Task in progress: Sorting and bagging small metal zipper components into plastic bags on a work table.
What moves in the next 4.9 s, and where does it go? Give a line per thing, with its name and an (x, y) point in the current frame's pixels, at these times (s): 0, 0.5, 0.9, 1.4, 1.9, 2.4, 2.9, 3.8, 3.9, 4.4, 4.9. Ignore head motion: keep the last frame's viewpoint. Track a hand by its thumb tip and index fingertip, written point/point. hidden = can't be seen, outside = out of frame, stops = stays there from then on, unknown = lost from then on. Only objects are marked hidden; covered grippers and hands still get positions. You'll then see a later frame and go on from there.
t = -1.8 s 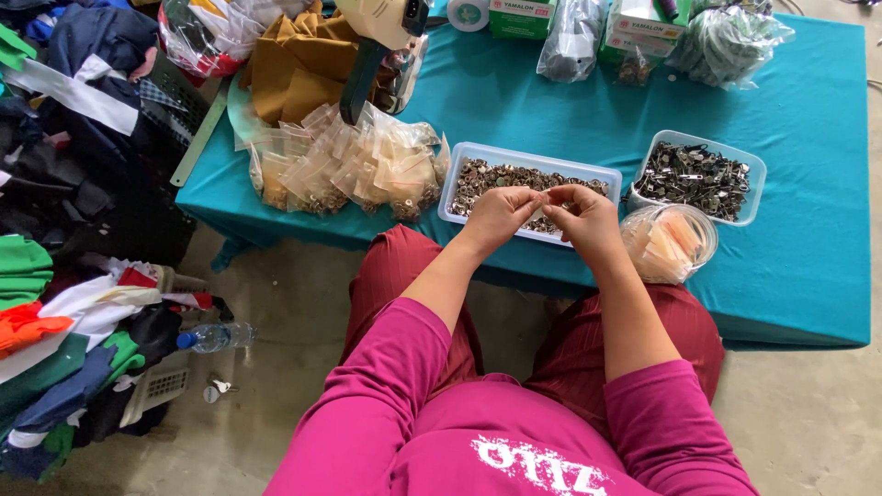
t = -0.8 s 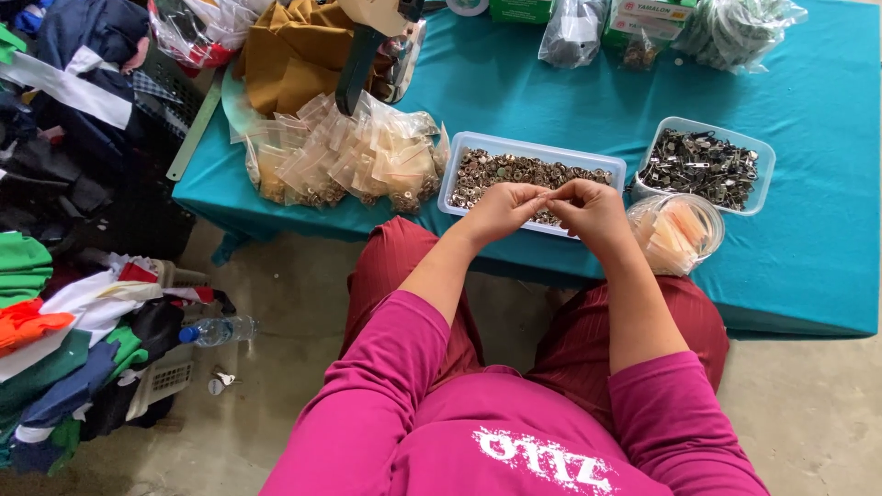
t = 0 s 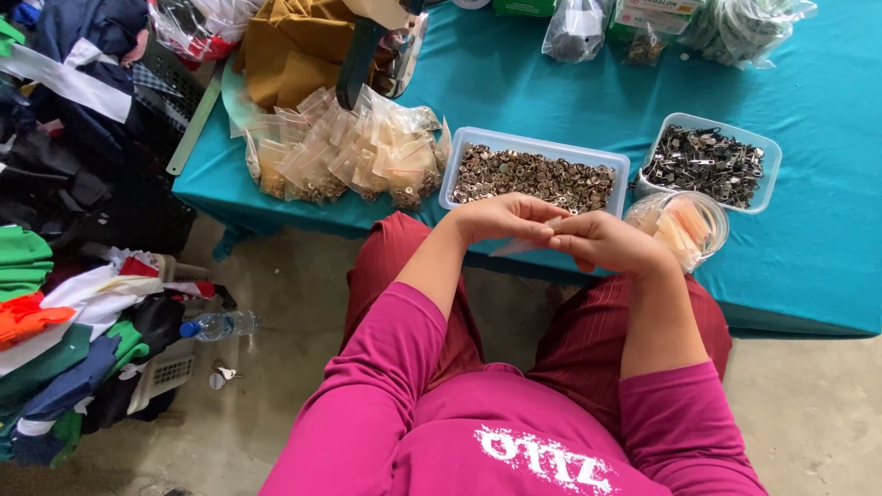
small clear zip bag: (529, 240) (511, 183) (500, 156) (509, 147) (499, 140) (483, 132) (510, 142) (520, 163) (517, 161) (528, 171) (537, 176)
left hand: (553, 234)/(571, 218) (526, 167)/(535, 149) (503, 142)/(503, 116) (526, 154)/(511, 119) (519, 145)/(497, 112) (506, 135)/(481, 103) (532, 151)/(512, 114) (535, 177)/(526, 133) (532, 171)/(522, 130) (539, 185)/(538, 140) (545, 193)/(550, 148)
right hand: (551, 241)/(542, 245) (572, 160)/(562, 153) (527, 195)/(516, 184) (545, 216)/(546, 174) (541, 205)/(537, 191) (512, 182)/(497, 169) (562, 215)/(553, 172) (573, 182)/(574, 163) (578, 179)/(579, 161) (586, 175)/(587, 159) (579, 180)/(580, 154)

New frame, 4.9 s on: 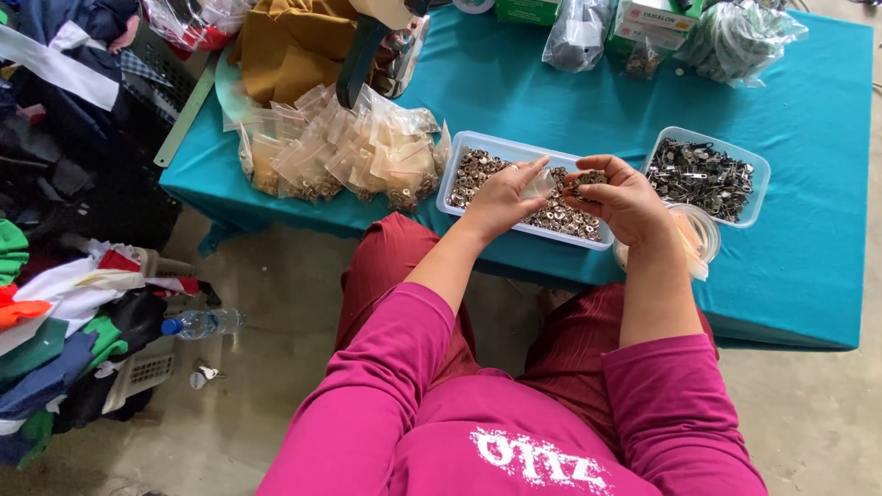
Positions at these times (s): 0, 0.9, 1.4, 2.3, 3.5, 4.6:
handful of metal zipper parts: (584, 183) (577, 183) (575, 182) (573, 181) (563, 185) (560, 185)

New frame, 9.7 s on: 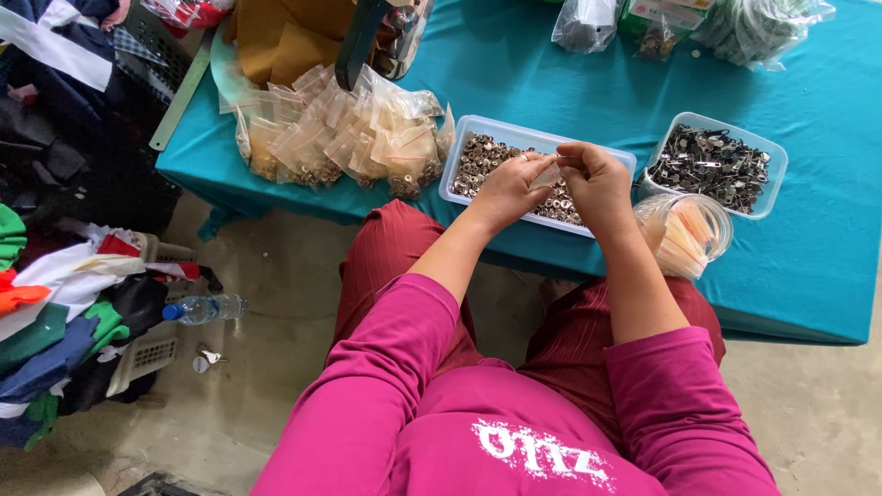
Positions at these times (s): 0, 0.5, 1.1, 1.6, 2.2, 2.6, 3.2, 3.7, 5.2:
small clear zip bag: (544, 175) (545, 166) (544, 160) (535, 183) (432, 69) (431, 97) (434, 99) (434, 99) hidden
left hand: (554, 190)/(559, 155) (556, 177)/(556, 141) (540, 163)/(519, 123) (550, 160)/(556, 161) (418, 61)/(417, 57) (420, 85)/(410, 66) (476, 194)/(479, 176) (478, 198)/(479, 181) unknown
right hand: (566, 170)/(560, 144) (583, 157)/(575, 139) (542, 184)/(537, 178) (551, 186)/(543, 185) (569, 187)/(560, 174) (570, 185)/(563, 173) (570, 221)/(576, 212) (598, 216)/(605, 209) outside

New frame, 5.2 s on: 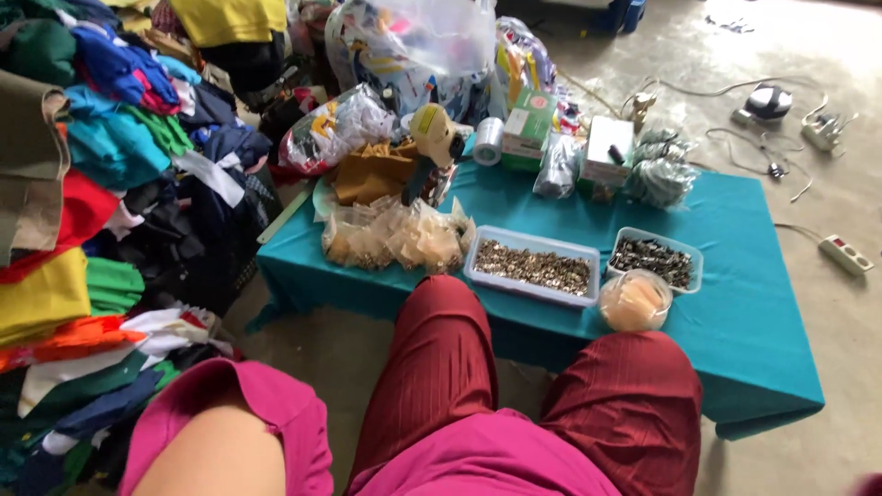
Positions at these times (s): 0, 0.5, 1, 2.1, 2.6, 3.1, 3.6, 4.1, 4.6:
small clear zip bag: hidden hidden hidden hidden hidden hidden hidden (579, 253) (549, 258)
right hand: (710, 285)/(733, 277) (681, 316)/(692, 295) (577, 352)/(576, 327) (569, 359)/(566, 341) (564, 355)/(562, 339) (621, 294)/(625, 286) (660, 292)/(670, 302) (589, 239)/(587, 235) (558, 242)/(557, 238)

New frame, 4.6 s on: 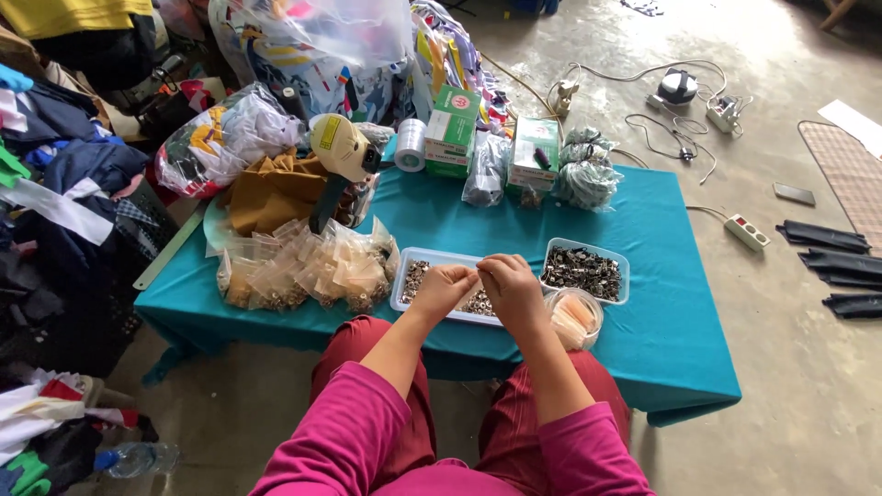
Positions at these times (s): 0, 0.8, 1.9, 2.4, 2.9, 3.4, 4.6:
small clear zip bag: (473, 287) (461, 309) (448, 278) (441, 256) (447, 257) (454, 272) (461, 279)
left hand: (480, 270)/(483, 276) (469, 281)/(483, 293) (462, 265)/(459, 250) (456, 265)/(447, 235) (461, 266)/(450, 238) (463, 278)/(457, 255) (469, 288)/(466, 266)
right hand: (480, 272)/(478, 268) (479, 286)/(476, 286) (467, 276)/(463, 270) (461, 309)/(462, 293) (475, 289)/(472, 276) (489, 273)/(488, 264) (480, 275)/(480, 257)

